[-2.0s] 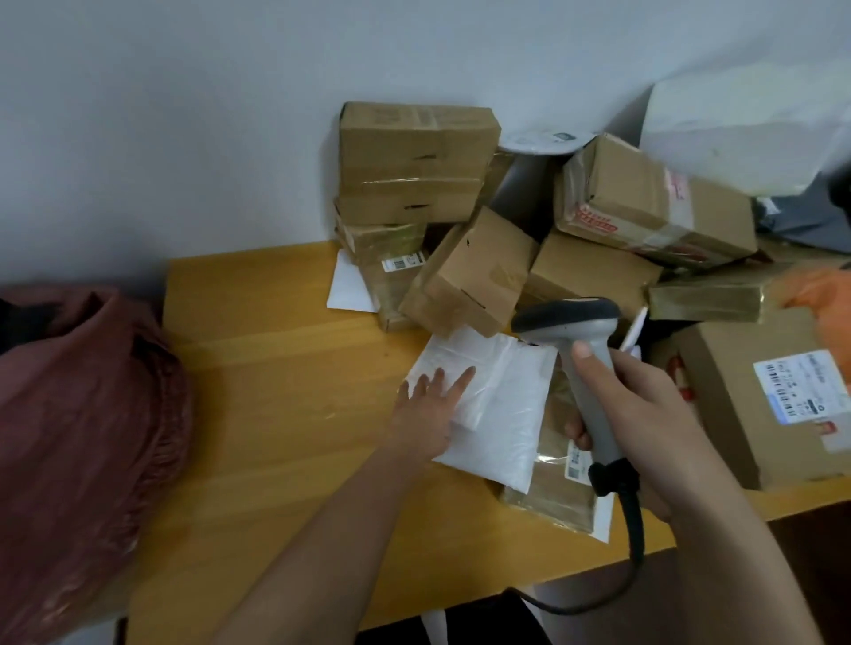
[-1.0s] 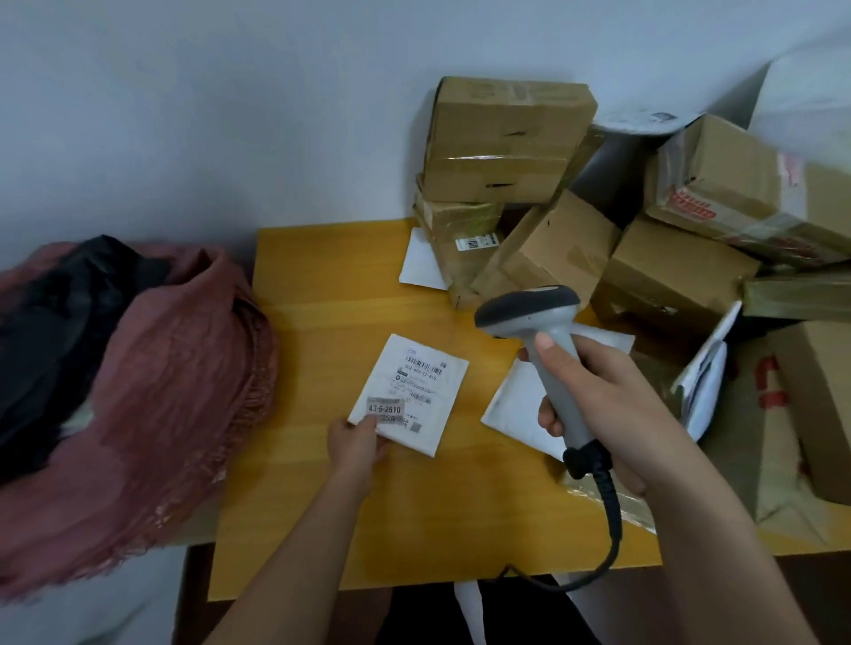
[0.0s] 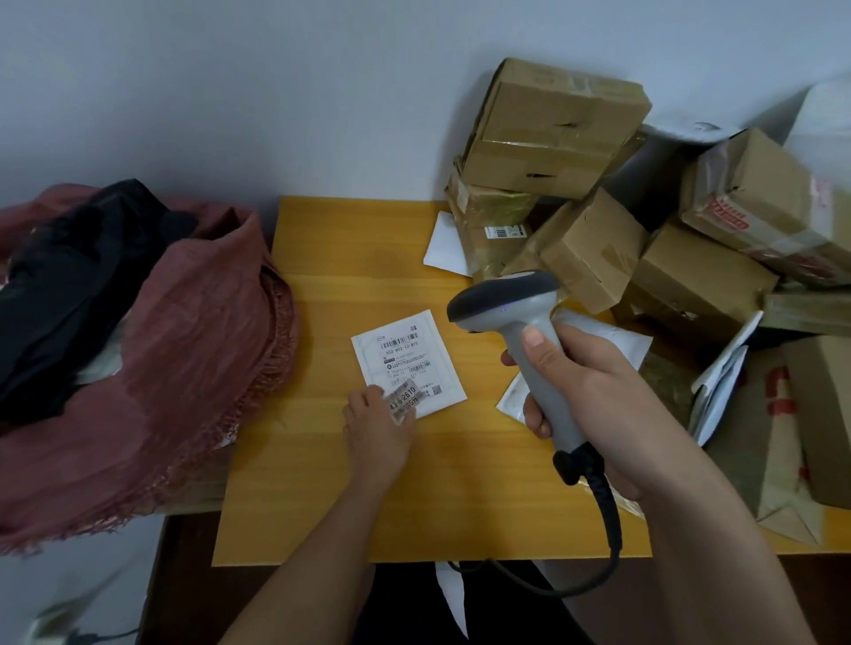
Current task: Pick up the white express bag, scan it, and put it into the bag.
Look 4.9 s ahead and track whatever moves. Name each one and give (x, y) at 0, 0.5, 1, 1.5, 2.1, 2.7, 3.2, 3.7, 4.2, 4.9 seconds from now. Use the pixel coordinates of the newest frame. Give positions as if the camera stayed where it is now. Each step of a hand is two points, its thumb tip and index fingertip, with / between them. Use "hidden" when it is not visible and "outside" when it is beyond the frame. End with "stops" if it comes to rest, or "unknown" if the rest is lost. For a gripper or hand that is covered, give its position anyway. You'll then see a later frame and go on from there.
gray barcode scanner: (529, 340) (540, 329) (400, 282) (347, 299) (705, 311) (762, 345) (653, 324) (524, 351) (497, 360) (470, 355)
small white express bag: (408, 366) (424, 358) (27, 196) (72, 321) (70, 297) stops
white padded express bag: (598, 346) (598, 346) (598, 346) (598, 346) (598, 346) (599, 382) (475, 364) (381, 369) (379, 384) (382, 384)
left hand: (412, 408)/(380, 391) (386, 395)/(388, 391) (81, 302)/(77, 299) (104, 392)/(87, 389) (450, 323)/(458, 304) (523, 422)/(548, 379) (419, 411)/(427, 400) (359, 398)/(345, 360) (404, 402)/(395, 364) (402, 405)/(323, 358)
right hand: (519, 321)/(500, 354) (537, 310)/(502, 328) (376, 258)/(365, 282) (319, 277)/(313, 299) (699, 283)/(656, 309) (763, 325)/(718, 350) (645, 304)/(611, 322) (508, 335)/(494, 352) (486, 346)/(472, 362) (459, 331)/(442, 355)

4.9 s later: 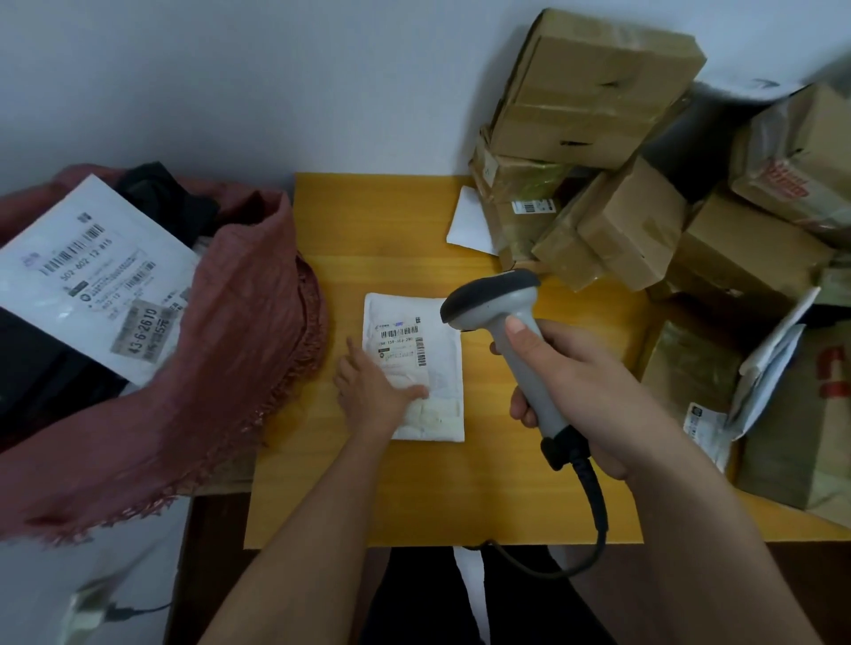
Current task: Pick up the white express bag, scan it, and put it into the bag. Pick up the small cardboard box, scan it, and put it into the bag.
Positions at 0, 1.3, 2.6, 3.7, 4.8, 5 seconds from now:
gray barcode scanner: (517, 336) (568, 350) (446, 301) outside (566, 321) (562, 337)
white padded express bag: (414, 367) (426, 371) (49, 273) hidden (65, 283) (65, 283)
small cardboard box with blue-marked label: (634, 223) (634, 223) (634, 223) (632, 221) (424, 377) (428, 376)
left hand: (429, 388)/(347, 341) (412, 388)/(406, 376) (86, 294)/(4, 267) (625, 248)/(578, 248) (414, 458)/(391, 387) (417, 429)/(385, 382)
right hand: (506, 311)/(485, 336) (560, 314)/(528, 364) (418, 273)/(404, 297) outside (546, 294)/(529, 321) (543, 312)/(529, 338)

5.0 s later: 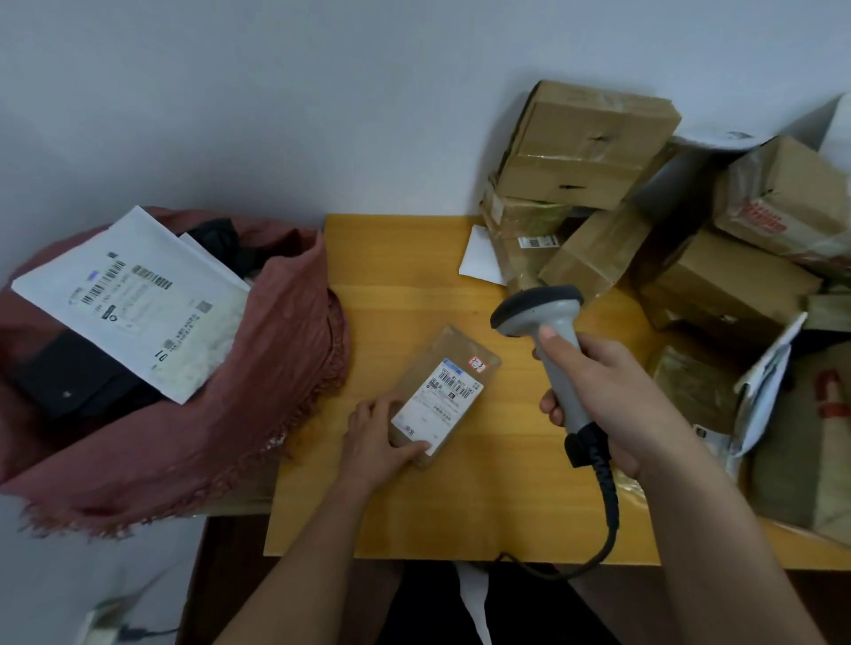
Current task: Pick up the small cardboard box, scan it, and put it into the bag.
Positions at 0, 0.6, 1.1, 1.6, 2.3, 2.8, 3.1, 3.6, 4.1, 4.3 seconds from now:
gray barcode scanner: (556, 344) (539, 350) (547, 343) (498, 282) (430, 279) (697, 234) (755, 227) (736, 224) (635, 281) (603, 314)
small cardboard box with blue-marked label: (440, 394) (410, 380) (424, 381) (274, 216) (159, 286) (174, 293) stops
wide cardboard box with 010 label: (586, 145) (586, 145) (586, 145) (586, 145) (586, 145) (586, 145) (600, 140) (554, 185) (467, 359) (469, 378)
left hand: (429, 443)/(400, 398) (441, 418)/(374, 401) (441, 410)/(403, 407) (308, 291)/(262, 274) (179, 317)/(106, 311) (468, 198)/(448, 148) (560, 150)/(560, 67) (513, 203)/(515, 156) (438, 414)/(432, 371) (443, 436)/(427, 375)
right hand: (538, 322)/(528, 347) (527, 328)/(511, 356) (535, 320)/(521, 358) (471, 255)/(462, 285) (401, 262)/(400, 292) (688, 210)/(655, 235) (748, 203)/(715, 227) (727, 199)/(696, 224) (623, 254)/(600, 275) (588, 289)/(571, 315)

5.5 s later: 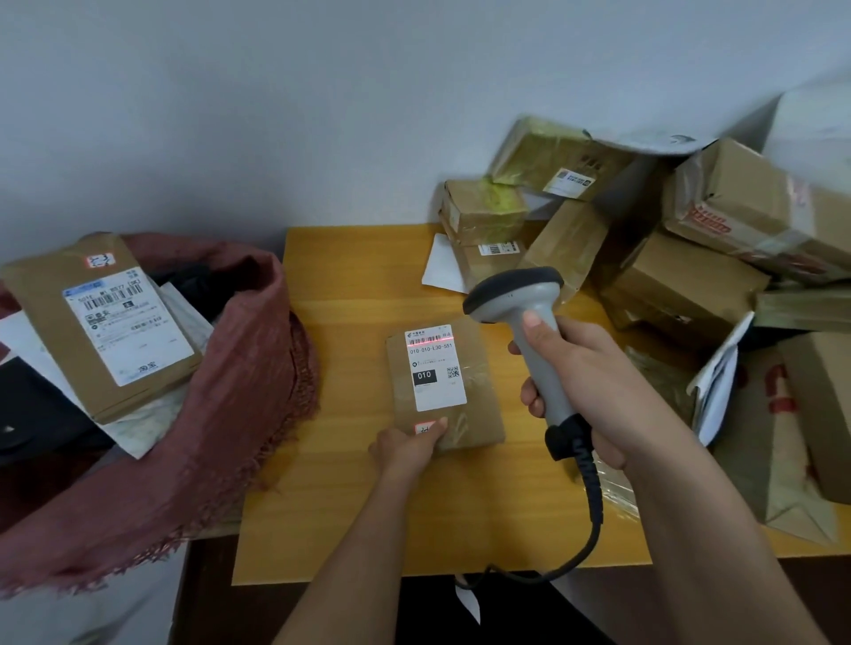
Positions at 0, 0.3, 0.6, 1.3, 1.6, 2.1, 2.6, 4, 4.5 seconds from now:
gray barcode scanner: (533, 332) (557, 328) (584, 315) (414, 309) (324, 320) (289, 350) (299, 345) outside (150, 17)
wide cardboard box with 010 label: (444, 383) (446, 384) (454, 382) (105, 313) (117, 317) (161, 321) (168, 328) (151, 316) (151, 316)
red woven sack: (160, 412) (160, 412) (160, 412) (160, 412) (160, 412) (160, 412) (162, 397) (78, 310) (22, 299)
left hand: (445, 417)/(411, 437) (450, 415)/(413, 431) (448, 411)/(416, 424) (58, 373)/(39, 395) (46, 360)/outside (178, 368)/(94, 274) (173, 376)/(97, 270) outside outside
right hand: (522, 307)/(506, 337) (545, 302)/(527, 337) (566, 291)/(549, 315) (368, 335)/(372, 307) (278, 336)/(303, 315) (241, 354)/(248, 346) (245, 354)/(262, 348) (27, 65)/(30, 2) (56, 28)/outside

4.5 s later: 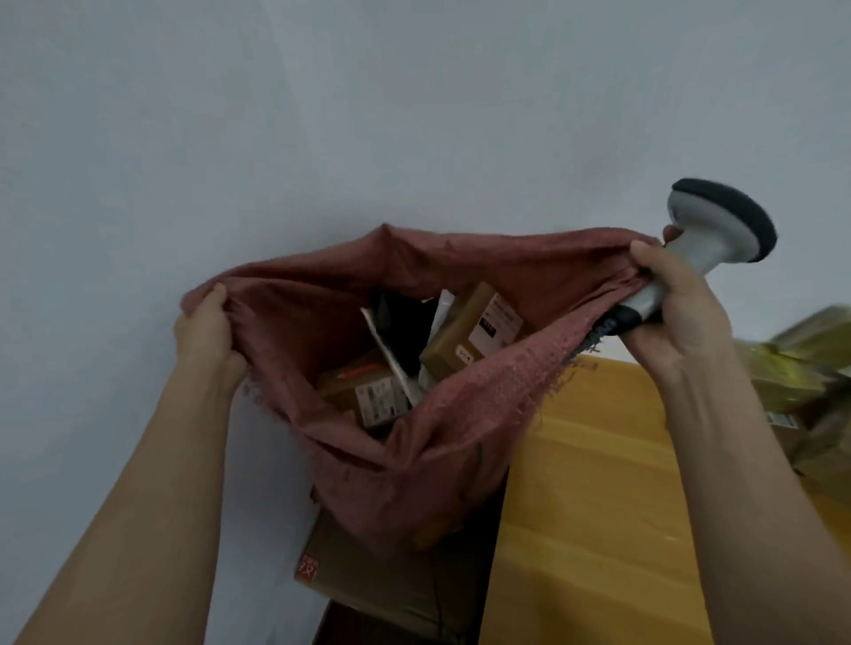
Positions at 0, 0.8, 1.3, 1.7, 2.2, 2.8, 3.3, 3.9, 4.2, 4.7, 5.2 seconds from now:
gray barcode scanner: (695, 250) (687, 382) (740, 496) outside outside outside outside outside outside outside outside
red woven sack: (406, 372) (419, 429) (399, 430) (389, 421) (404, 435) stops
long narrow cardboard box: (827, 455) (827, 455) (827, 455) (827, 455) (827, 455) outside (690, 483) (637, 509) (645, 506) (670, 520) (685, 512)
left hand: (230, 285)/(232, 284) (297, 379)/(236, 355) (457, 484)/(468, 494) (549, 415)/(538, 431) outside/(847, 480) outside/(843, 435) (683, 527)/(680, 530) (699, 586)/(615, 566) (719, 616)/(620, 547) (688, 625)/(625, 532) (690, 606)/(626, 520)
right hand: (623, 248)/(654, 229) (627, 372)/(651, 371) (684, 484)/(690, 474) (845, 531)/(832, 544) outside outside outside outside outside outside outside

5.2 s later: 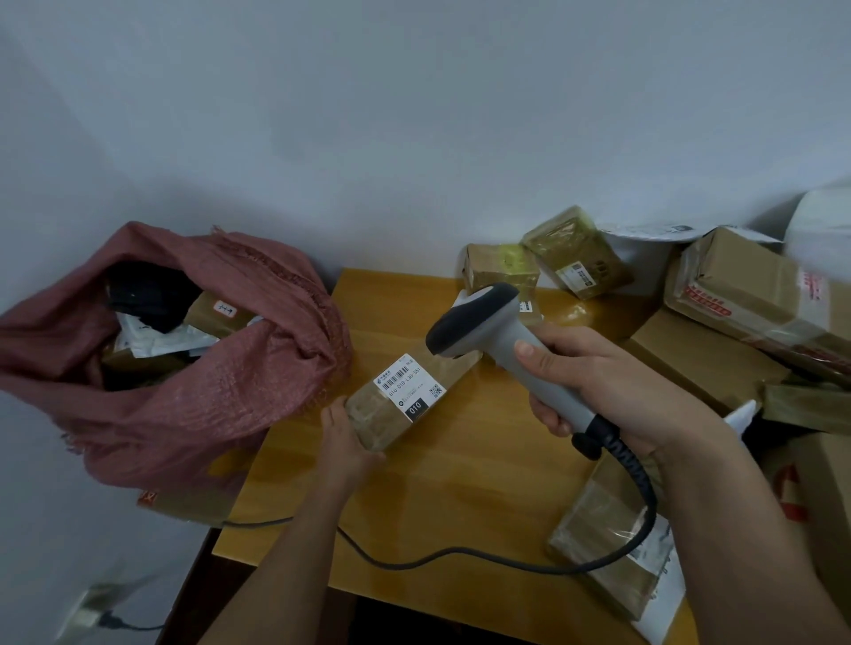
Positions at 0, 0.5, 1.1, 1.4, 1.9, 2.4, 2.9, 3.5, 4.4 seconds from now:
gray barcode scanner: (512, 348) (467, 324) (365, 316) (349, 316) (425, 316) (641, 351) (647, 343) (609, 349) (552, 377)
long narrow cardboard box: (410, 386) (280, 276) (133, 321) (136, 338) (117, 322) (220, 336) stops
small yellow-taped cardboard box: (500, 266) (500, 266) (500, 266) (500, 266) (500, 266) (500, 266) (478, 308) (475, 359) (424, 413)
flat cardboard box with barcode label: (524, 311) (524, 311) (524, 311) (524, 311) (524, 311) (524, 311) (513, 346) (516, 368) (516, 368)
left hand: (385, 454)/(344, 394) (308, 373)/(230, 349) (180, 328)/(167, 362) (214, 421)/(197, 409) (215, 338)/(211, 336) (490, 351)/(491, 315) (499, 403)/(498, 376) (462, 395)/(450, 341) (425, 431)/(413, 433)
right hand: (510, 346)/(496, 363) (448, 315)/(439, 323) (338, 312)/(351, 324) (323, 314)/(334, 323) (404, 306)/(404, 320) (618, 337)/(609, 346) (628, 330)/(619, 339) (588, 337)/(582, 343) (534, 362)/(528, 372)

